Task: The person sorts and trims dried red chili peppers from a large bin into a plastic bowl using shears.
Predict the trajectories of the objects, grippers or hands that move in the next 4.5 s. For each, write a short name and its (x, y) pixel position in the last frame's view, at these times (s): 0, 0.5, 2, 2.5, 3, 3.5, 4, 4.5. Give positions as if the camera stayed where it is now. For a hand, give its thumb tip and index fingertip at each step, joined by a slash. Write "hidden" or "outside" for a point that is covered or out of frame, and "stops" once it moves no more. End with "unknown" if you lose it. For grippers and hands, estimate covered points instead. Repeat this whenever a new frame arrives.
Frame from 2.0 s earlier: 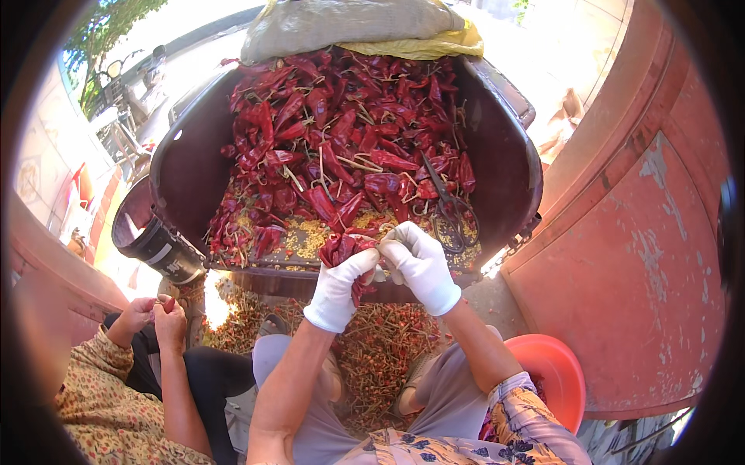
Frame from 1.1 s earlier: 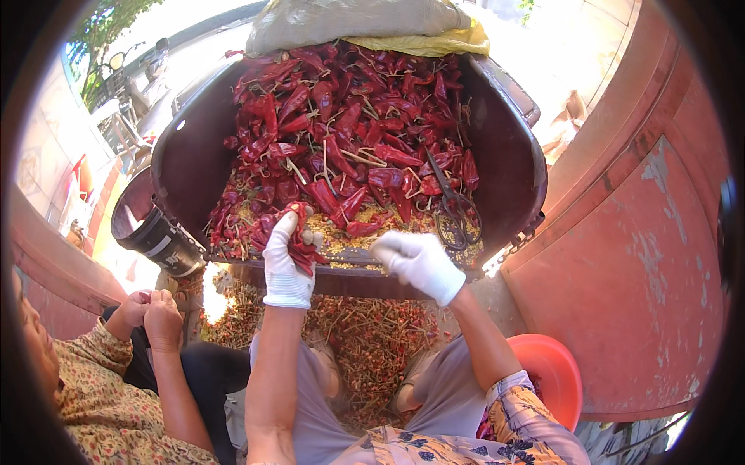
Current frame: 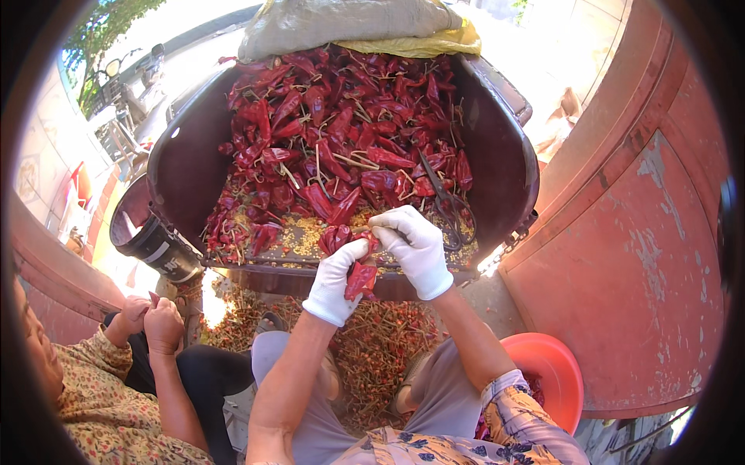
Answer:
bunch of dried red chili peppers: hidden hidden (351, 200) (358, 211) (367, 232) (375, 235) (326, 218) (332, 228)
left hand: (358, 242)/(366, 240) (368, 250)/(375, 248) (346, 217)/(338, 199) (357, 211)/(357, 194) (375, 236)/(371, 222) (380, 240)/(378, 243) (339, 216)/(343, 216) (354, 221)/(357, 218)
right hand: (378, 229)/(377, 219) (410, 213)/(400, 229) (366, 237)/(360, 235) (379, 228)/(373, 221) (383, 231)/(384, 218) (398, 220)/(390, 220) (385, 240)/(378, 242) (414, 188)/(415, 180)

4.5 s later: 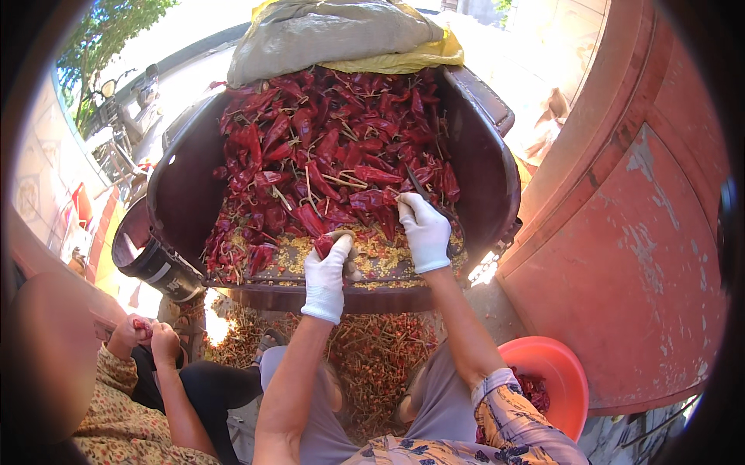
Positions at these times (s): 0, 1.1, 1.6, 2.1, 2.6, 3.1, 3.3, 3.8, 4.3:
bunch of dried red chili peppers: (325, 245) (377, 240) (369, 252) (326, 247) (322, 254) (324, 239) (356, 233) (365, 252) (363, 262)
left hand: (345, 238)/(348, 235) (387, 242)/(375, 219) (377, 249)/(384, 245) (345, 242)/(342, 228) (323, 236)/(329, 229) (348, 240)/(342, 227) (360, 236)/(347, 207) (384, 255)/(379, 240) (379, 254)/(380, 264)
right hand: (402, 203)/(403, 195) (405, 214)/(398, 211) (402, 223)/(391, 225) (406, 232)/(399, 231) (393, 229)/(393, 221) (399, 203)/(401, 197) (396, 215)/(389, 211) (385, 242)/(378, 231) (388, 230)/(383, 230)

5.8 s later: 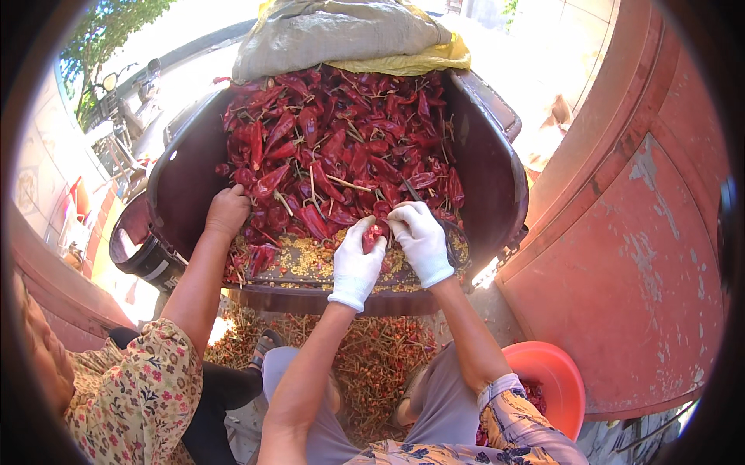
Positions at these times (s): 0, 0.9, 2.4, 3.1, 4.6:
bunch of dried red chili peppers: (374, 236) (373, 241) (330, 253) (342, 247) (343, 250)
left hand: (383, 240)/(369, 219) (388, 244)/(378, 226) (344, 242)/(346, 245) (364, 244)/(361, 238) (365, 239)/(358, 234)
right hand: (393, 222)/(395, 215) (408, 219)/(401, 218) (412, 235)/(409, 222) (441, 208)/(436, 201) (383, 274)/(376, 279)

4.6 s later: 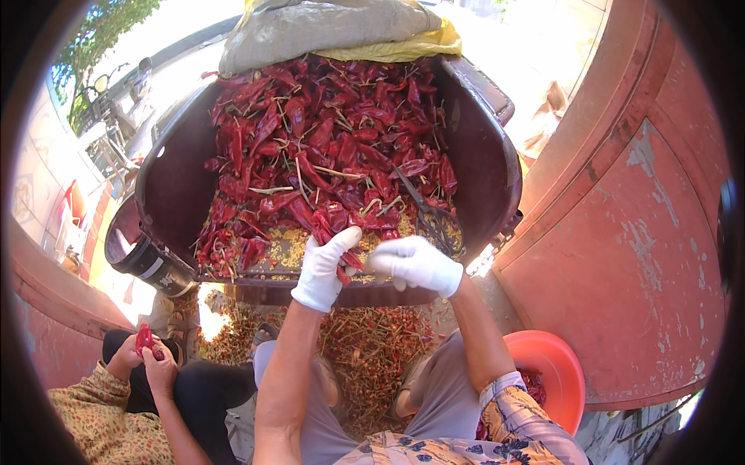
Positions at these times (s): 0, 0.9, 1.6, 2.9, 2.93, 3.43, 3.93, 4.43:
bunch of dried red chili peppers: (333, 241) (355, 244) (320, 247) (340, 241) (338, 241) (348, 233) (341, 250) (300, 242)
left hand: (355, 229)/(349, 223) (375, 250)/(376, 242) (328, 234)/(330, 232) (356, 228)/(351, 221) (357, 228)/(352, 219) (376, 241)/(354, 222) (359, 254)/(365, 242) (306, 227)/(311, 229)
right hand: (374, 264)/(368, 269) (392, 227)/(386, 225) (377, 268)/(368, 273) (400, 201)/(400, 202) (398, 203)/(398, 203) (379, 221)/(378, 216) (384, 222)/(376, 224) (375, 293)/(368, 283)

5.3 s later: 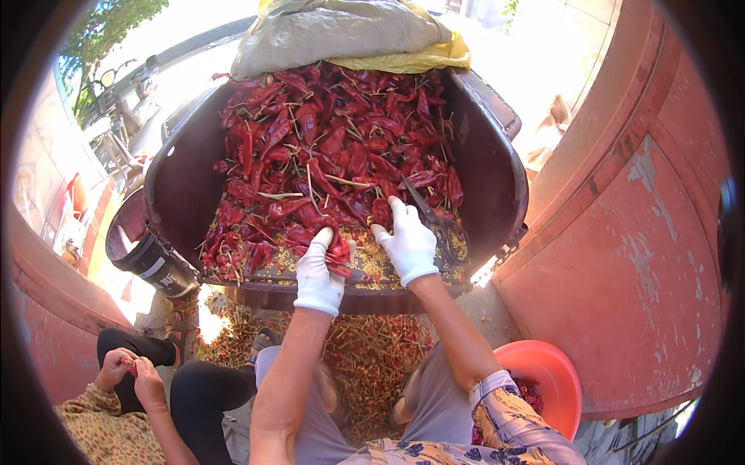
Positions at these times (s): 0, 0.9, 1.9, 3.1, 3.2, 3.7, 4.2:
bunch of dried red chili peppers: (327, 246) (363, 251) (307, 247) (333, 241) (337, 241) (335, 254) (434, 240)
left hand: (326, 228)/(328, 229) (378, 258)/(368, 241) (312, 236)/(322, 234) (352, 241)/(348, 228) (359, 246)/(356, 231) (350, 255)/(352, 240) (458, 240)/(458, 229)
right hand: (383, 223)/(394, 202) (382, 229)/(374, 220) (377, 270)/(359, 274) (370, 232)/(366, 224) (372, 232)/(370, 224) (385, 232)/(375, 230) (343, 258)/(340, 248)

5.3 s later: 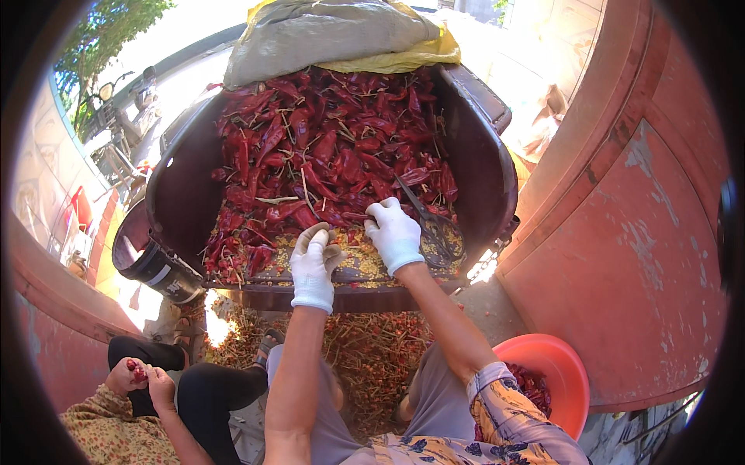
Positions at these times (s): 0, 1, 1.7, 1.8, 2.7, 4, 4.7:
dried red chili pepper: hidden (362, 239) (361, 248) (359, 252) (334, 243) (332, 243) (298, 240)
dried red chili pepper: hidden (382, 193) (382, 193) (382, 193) (371, 197) (349, 233) (308, 225)
left hand: (322, 232)/(323, 224) (368, 245)/(364, 215) (369, 253)/(369, 257) (365, 255)/(366, 256) (347, 231)/(339, 205) (354, 236)/(354, 233) (321, 226)/(320, 236)
right hand: (369, 222)/(373, 212) (371, 227)/(365, 228) (371, 231)/(368, 233) (374, 230)/(370, 233) (378, 202)/(377, 201) (366, 230)/(364, 224) (380, 219)/(379, 213)

